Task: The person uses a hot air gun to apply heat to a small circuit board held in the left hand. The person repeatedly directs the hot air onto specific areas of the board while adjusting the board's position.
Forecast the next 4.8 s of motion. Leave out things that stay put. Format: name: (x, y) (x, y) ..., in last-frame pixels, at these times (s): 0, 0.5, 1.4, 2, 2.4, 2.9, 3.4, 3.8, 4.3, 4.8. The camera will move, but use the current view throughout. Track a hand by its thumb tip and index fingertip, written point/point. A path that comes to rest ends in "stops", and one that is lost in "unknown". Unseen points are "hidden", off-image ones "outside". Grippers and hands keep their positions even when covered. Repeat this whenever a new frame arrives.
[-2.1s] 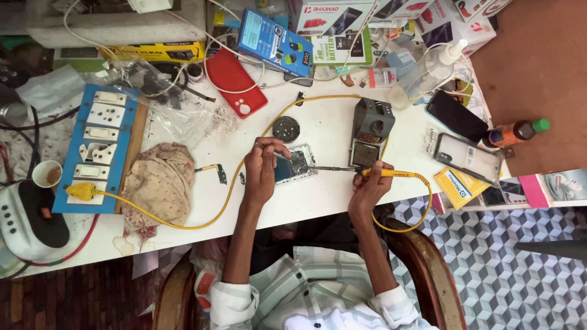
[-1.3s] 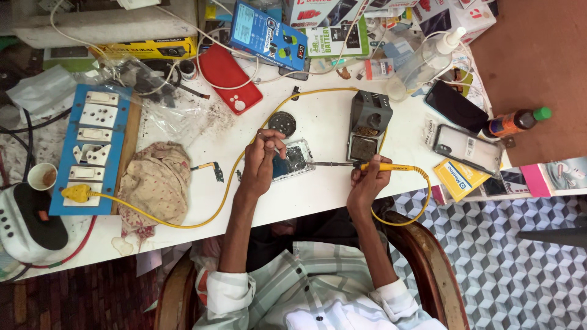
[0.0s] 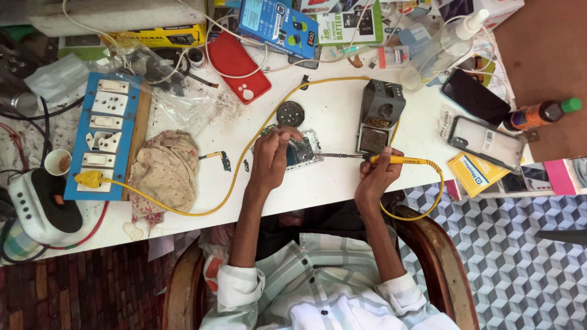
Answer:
yellow soldering iron: (381, 159) (381, 160) (383, 154) (372, 148) (373, 149) (372, 149) (374, 149) (376, 150) (383, 157) (379, 159)
metal tweezers: (285, 138) (279, 139) (274, 149) (277, 149) (273, 151) stops
left hand: (285, 133)/(297, 140) (285, 136)/(287, 133) (280, 142)/(289, 148) (279, 146)/(291, 149) (278, 148)/(290, 152) stops
right hand: (390, 148)/(384, 157) (390, 149)/(385, 155) (392, 142)/(383, 149) (379, 136)/(375, 146) (378, 138)/(377, 148) (376, 138)/(375, 146) (378, 138)/(375, 144) (380, 139)/(375, 145) (390, 146)/(385, 151) (385, 148)/(384, 153)

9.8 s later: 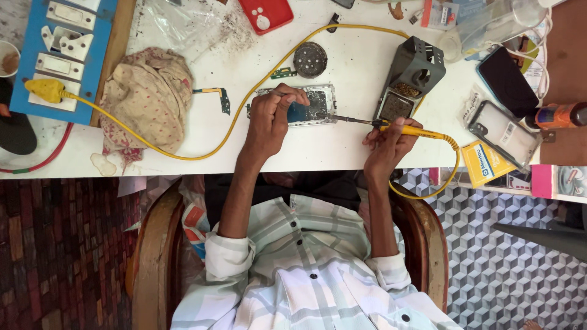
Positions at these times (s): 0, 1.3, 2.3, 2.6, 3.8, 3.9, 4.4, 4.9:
yellow soldering iron: (393, 127) (392, 131) (397, 117) stops
left hand: (292, 92)/(301, 103) (290, 91)/(299, 102) (297, 96)/(303, 104) (295, 94)/(303, 105) (302, 96)/(308, 106) stops
right hand: (403, 121)/(400, 123) (404, 123)/(401, 127) (404, 108)/(399, 111) (402, 106)/(391, 110) (406, 108)/(393, 115) (409, 109)/(396, 113) (406, 107)/(392, 115) (406, 107)/(391, 117)

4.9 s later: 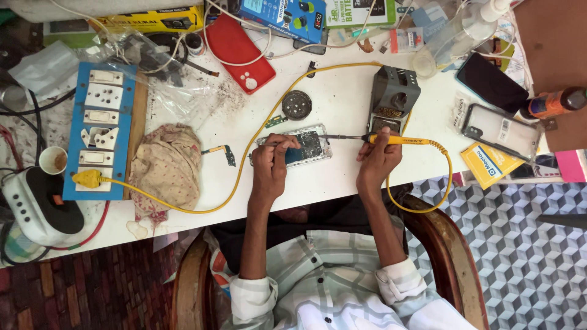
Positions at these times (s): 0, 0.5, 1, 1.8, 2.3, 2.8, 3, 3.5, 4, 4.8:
yellow soldering iron: (379, 139) (378, 138) (383, 139) (382, 139) (382, 139) (381, 140) (380, 140) (397, 142) (375, 139) (376, 143)
right hand: (388, 128)/(377, 139) (384, 127)/(373, 137) (392, 128)/(379, 137) (391, 128)/(379, 139) (391, 128)/(380, 137) (388, 129)/(378, 139) (388, 128)/(377, 140) (401, 130)/(396, 146) (381, 128)/(376, 138) (385, 132)/(378, 139)

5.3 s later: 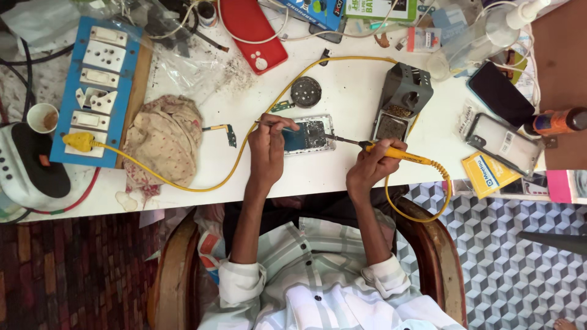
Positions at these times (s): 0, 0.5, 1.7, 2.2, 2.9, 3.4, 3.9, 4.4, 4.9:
yellow soldering iron: (377, 149) (367, 157) (341, 173) (352, 163) (375, 147) (377, 142) (373, 145) (379, 145) (401, 155)
metal tweezers: (274, 126) (270, 125) (268, 123) (268, 123) (271, 124) (272, 123) (271, 123) (273, 124) (286, 124)
right hand: (388, 140)/(382, 143) (373, 148)/(374, 153) (337, 163)/(341, 173) (352, 156)/(354, 160) (386, 137)/(379, 140) (387, 134)/(382, 133) (384, 136)/(377, 138) (391, 136)/(385, 135) (414, 147)/(403, 153)

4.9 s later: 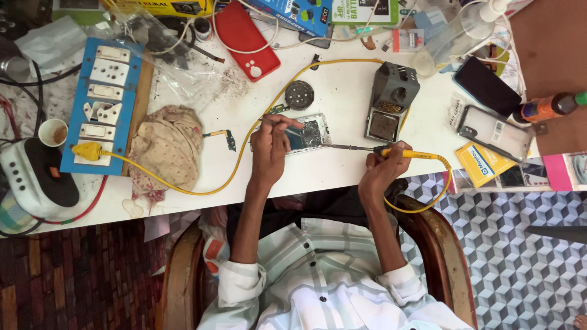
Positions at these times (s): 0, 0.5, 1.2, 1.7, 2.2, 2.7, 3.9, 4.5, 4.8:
yellow soldering iron: (393, 152) (394, 156) (393, 151) (384, 149) stops
right hand: (404, 143)/(394, 150) (404, 148)/(399, 152) (401, 142)/(398, 145) (393, 142)/(390, 145) stops

